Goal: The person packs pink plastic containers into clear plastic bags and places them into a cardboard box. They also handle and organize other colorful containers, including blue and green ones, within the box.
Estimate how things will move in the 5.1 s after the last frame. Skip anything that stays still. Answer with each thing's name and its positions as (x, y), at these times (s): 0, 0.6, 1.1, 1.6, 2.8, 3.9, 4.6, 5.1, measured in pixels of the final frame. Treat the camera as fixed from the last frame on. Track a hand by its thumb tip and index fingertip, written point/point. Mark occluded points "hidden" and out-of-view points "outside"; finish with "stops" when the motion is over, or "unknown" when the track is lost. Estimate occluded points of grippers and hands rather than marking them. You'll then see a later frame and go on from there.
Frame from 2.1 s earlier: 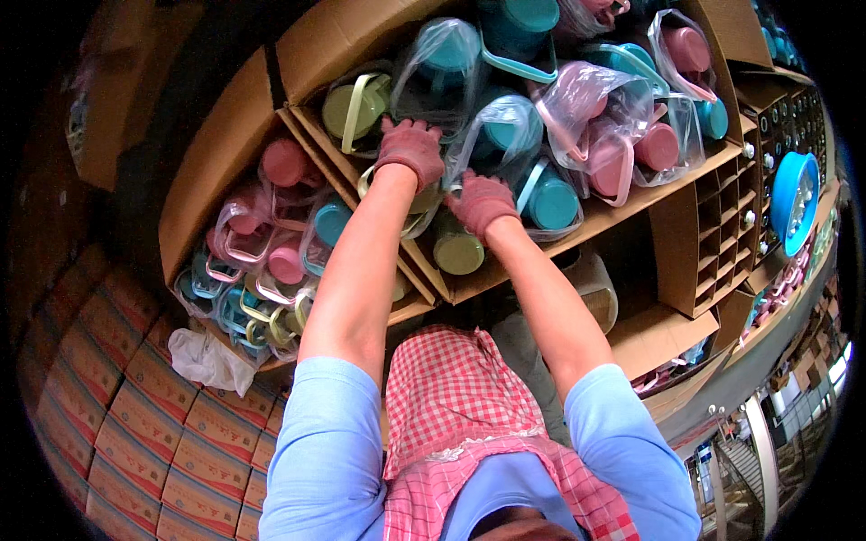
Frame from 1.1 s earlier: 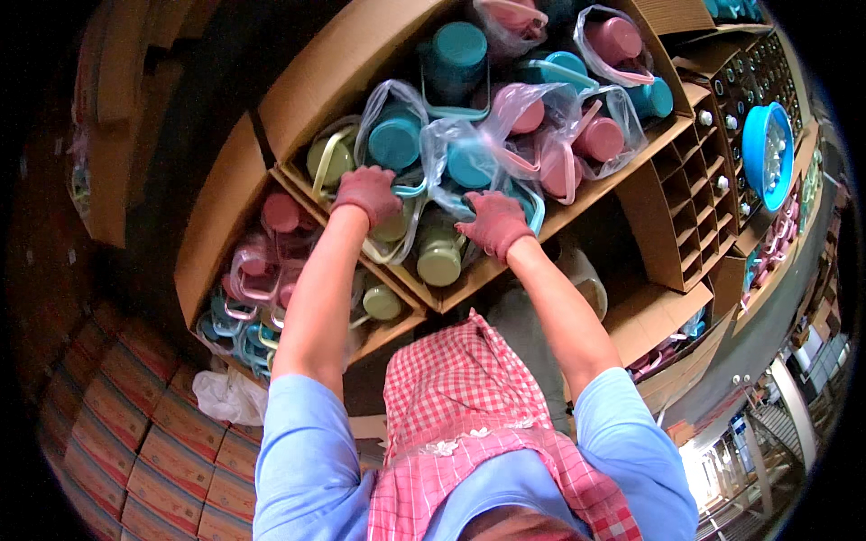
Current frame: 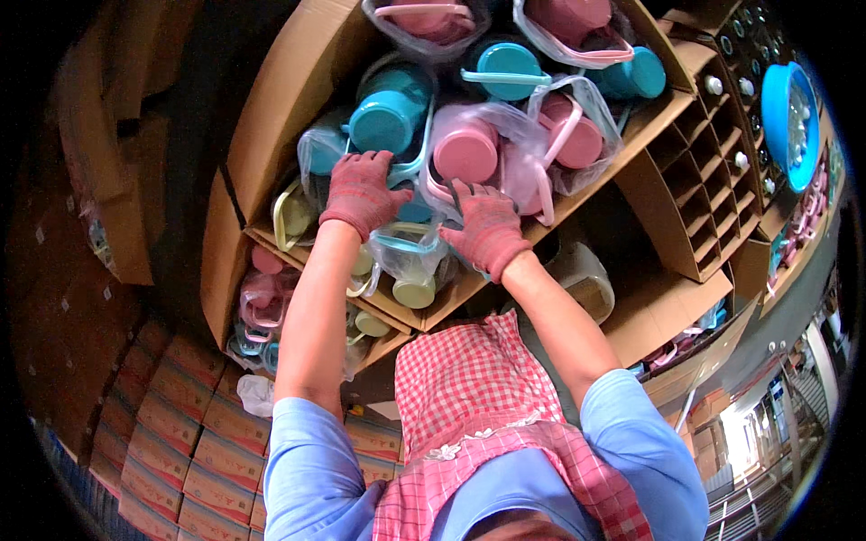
blue container with handle: (386, 115) (395, 72) stops
pink container with handle: (525, 183) (517, 192) (512, 202) stops
pink container in clear bag: (574, 138) (574, 138) (570, 135) (587, 153) (633, 149) stops
blue container with handle: (507, 70) (507, 70) (498, 70) (502, 83) (529, 71) stops
pink container in clear bag: (426, 16) (426, 16) (426, 16) (426, 16) (430, 28) outside (484, 13) (484, 13)
pink container in clear bag: (568, 16) (568, 16) (568, 16) (568, 16) (568, 16) (568, 16) (600, 43) (620, 27)
blue container with handle: (633, 73) (633, 73) (633, 73) (633, 73) (639, 88) (642, 63) (665, 81) (665, 81)
left hand: (404, 190)/(387, 157) (457, 170)/(452, 131) (486, 109)/(487, 82) (486, 144)/(490, 118) (426, 70)/(408, 49) (472, 12)/outside (470, 6)/outside (488, 48)/(486, 7)
right hand: (445, 228)/(456, 189) (489, 222)/(504, 202) (513, 128)/(535, 115) (553, 184)/(559, 163) (608, 114)/(614, 91) (607, 81)/(616, 52) (569, 93)/(577, 69) (533, 111)/(543, 80)

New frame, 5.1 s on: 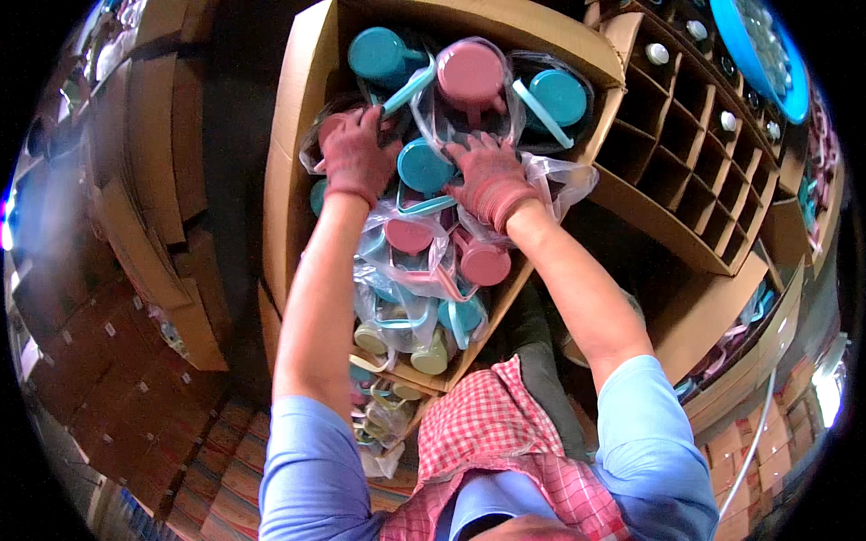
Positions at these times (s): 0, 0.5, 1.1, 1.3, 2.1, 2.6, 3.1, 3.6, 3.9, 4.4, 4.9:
blue container in clear bag: hidden hidden (633, 425) (633, 425) (626, 402) stops
green container with handle: hidden hidden hidden hidden (583, 438) (583, 438) (563, 420) (567, 419) (581, 429) stops
green container in clear bag: hidden hidden hidden (585, 449) (585, 449) (585, 449) (585, 449) (585, 449) (585, 449) (581, 431) (578, 435)
blue container with handle: hidden hidden (595, 477) (595, 477) (595, 477) (595, 477) (595, 477) (595, 477) (595, 477) (595, 477) (571, 482)
left hand: (398, 145)/(381, 110) (476, 361)/(477, 332) (456, 377)/(454, 357) (468, 390)/(468, 371) (606, 399)/(606, 379) (607, 401)/(617, 387) (552, 416)/(553, 411) (547, 423)/(549, 416) (564, 433)/(568, 426) (559, 443)/(567, 429) (563, 446)/(569, 433)
right hand: (451, 187)/(455, 151) (509, 351)/(519, 327) (543, 403)/(545, 395) (544, 413)/(545, 408) (583, 416)/(581, 414) (578, 425)/(581, 421) (545, 432)/(543, 433) (546, 442)/(542, 437) (553, 436)/(555, 431) (556, 437)/(555, 429) (540, 453)/(542, 448)

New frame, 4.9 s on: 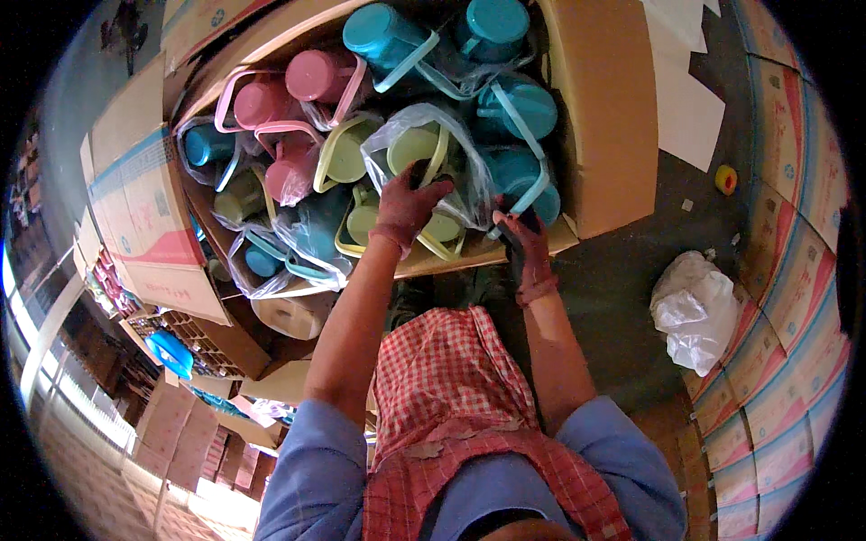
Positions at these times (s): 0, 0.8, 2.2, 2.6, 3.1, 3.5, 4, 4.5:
blue container with handle: (518, 111) (519, 111) (481, 114) (481, 114) (481, 114) hidden hidden hidden
blue container with handle: (380, 37) (381, 44) (365, 49) stops
blue container with handle: (494, 26) (494, 26) (477, 46) (474, 43) (468, 28) stops
pink container in clear bag: (315, 77) (315, 77) (315, 77) (315, 77) (310, 89) (287, 118) (220, 171) (220, 171)
pink container in clear bag: (260, 104) (260, 104) (260, 104) (260, 104) (260, 104) (260, 104) (250, 112) (252, 134)
pink container in clear bag: (290, 176) (290, 176) (290, 176) (290, 176) (285, 182) (271, 190) (254, 203) (254, 203)
left hand: (447, 187)/(432, 169) (429, 100)/(405, 79) (445, 157)/(427, 110) (400, 169)/(377, 133) (309, 140)/(313, 123) (316, 219)/(322, 207) (332, 192)/(325, 164) (311, 189)/(287, 178)
right hand: (503, 215)/(498, 207) (500, 144)/(524, 130) (476, 46)/(478, 42) (491, 63)/(497, 46) (372, 113)/(371, 97) (378, 118)/(367, 97) (242, 103)/(223, 88) (278, 128)/(264, 110)

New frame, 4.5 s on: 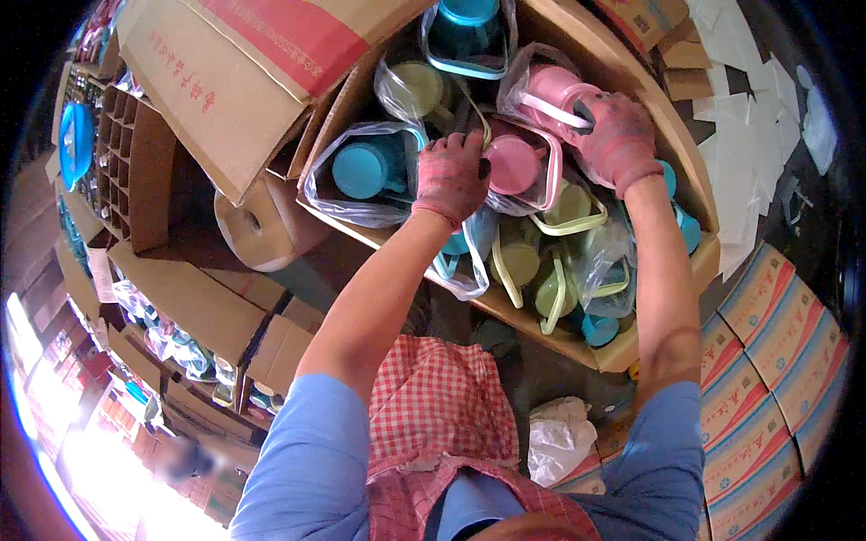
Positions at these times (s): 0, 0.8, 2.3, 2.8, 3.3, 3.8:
pink container in clear bag: (558, 97) (566, 78) (566, 78) hidden hidden hidden
green container in clear bag: (417, 89) (437, 140) hidden hidden hidden (399, 109)
flattened printed cardboard box: (250, 61) (250, 61) (260, 1) (276, 32) (512, 33) (642, 158)
left hand: (489, 171)/(476, 134) (486, 199)/(469, 160) (315, 181)/(298, 158) (166, 192)/(179, 167) (334, 145)/(315, 129) (441, 312)/(428, 282)
right hand: (572, 126)/(579, 100) (479, 85)/(477, 59) (402, 51)/(405, 48) (453, 144)/(469, 127) (670, 263)/(661, 241) (659, 265)/(640, 248)

